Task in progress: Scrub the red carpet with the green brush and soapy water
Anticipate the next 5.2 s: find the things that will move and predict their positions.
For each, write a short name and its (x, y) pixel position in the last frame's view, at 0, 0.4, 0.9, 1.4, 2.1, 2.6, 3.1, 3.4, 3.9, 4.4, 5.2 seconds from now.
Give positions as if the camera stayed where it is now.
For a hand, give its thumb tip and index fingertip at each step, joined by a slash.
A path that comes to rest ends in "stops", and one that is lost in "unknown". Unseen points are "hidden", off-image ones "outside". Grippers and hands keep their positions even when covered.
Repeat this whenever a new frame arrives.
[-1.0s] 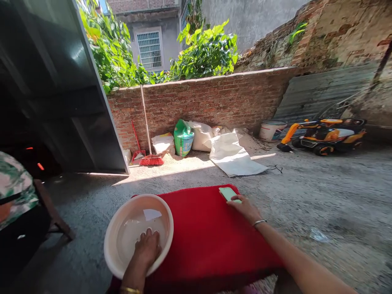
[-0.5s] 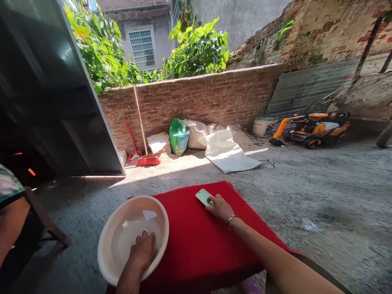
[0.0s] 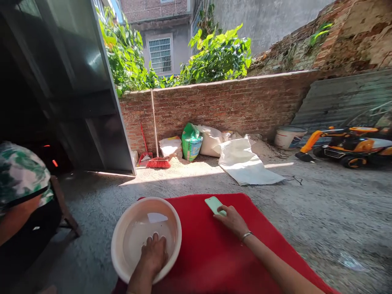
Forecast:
light green scrub brush: (216, 207) (200, 206) (270, 218) (234, 223) (211, 228) (230, 233) (196, 249) (278, 247) (218, 259) (292, 262) (208, 236)
right hand: (206, 211)/(209, 210) (202, 215)/(201, 213) (256, 216)/(259, 222) (233, 232)/(238, 234) (206, 237)/(206, 236) (230, 244)/(229, 242) (202, 266)/(197, 255) (271, 251)/(270, 251) (225, 279)/(218, 268) (284, 271)/(283, 268) (209, 250)/(206, 244)

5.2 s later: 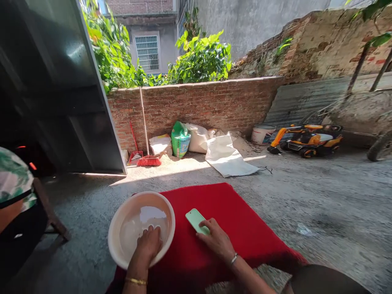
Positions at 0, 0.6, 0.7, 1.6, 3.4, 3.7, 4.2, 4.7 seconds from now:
light green scrub brush: (198, 222) (185, 211) (180, 211) (172, 197) (250, 207) (251, 209) (263, 205) (227, 212)
right hand: (199, 233)/(196, 229) (186, 219)/(185, 216) (181, 220)/(180, 216) (171, 204)/(171, 201) (244, 205)/(249, 209) (237, 201)/(248, 209) (256, 205)/(259, 209) (225, 219)/(228, 217)

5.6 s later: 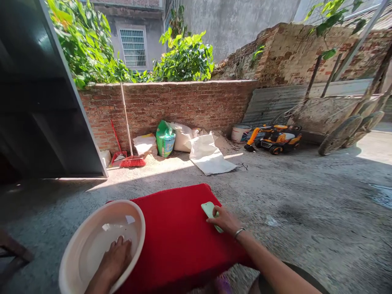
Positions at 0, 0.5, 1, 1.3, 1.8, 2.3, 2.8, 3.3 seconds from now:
light green scrub brush: (212, 215) (216, 207) (160, 240) (164, 241) (160, 242) (156, 248) (170, 247) (197, 234)
left hand: (122, 254)/(129, 245) (133, 249)/(136, 241) (133, 252)/(135, 240) (132, 251)/(136, 237) (128, 252)/(132, 238) (125, 252)/(131, 237) stops
right hand: (210, 207)/(214, 206) (208, 207)/(214, 213) (159, 248)/(161, 249) (163, 254)/(164, 248) (157, 251)/(162, 243) (154, 265)/(156, 254) (169, 264)/(172, 255) (197, 246)/(196, 243)

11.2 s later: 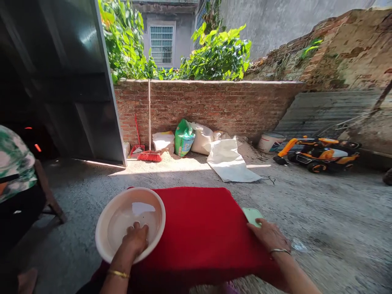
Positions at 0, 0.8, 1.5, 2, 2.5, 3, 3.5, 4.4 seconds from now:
light green scrub brush: (254, 218) (181, 200) (163, 195) (215, 188) (196, 194) (177, 200) (248, 206) (223, 206)
right hand: (245, 221)/(242, 217) (182, 207)/(181, 203) (164, 201)/(163, 198) (209, 190)/(210, 186) unknown

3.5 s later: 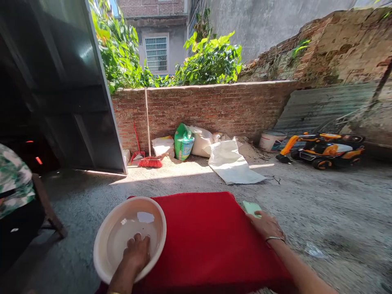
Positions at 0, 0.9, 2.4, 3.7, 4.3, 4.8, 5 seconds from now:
light green scrub brush: (253, 211) (228, 212) (246, 227) (205, 241) (226, 248) (212, 258) (270, 259)
right hand: (246, 209)/(249, 212) (227, 217)/(225, 215) (245, 233)/(244, 233) (207, 253)/(206, 248) (226, 261)/(226, 259) (216, 275)/(212, 266) (266, 266)/(265, 268)

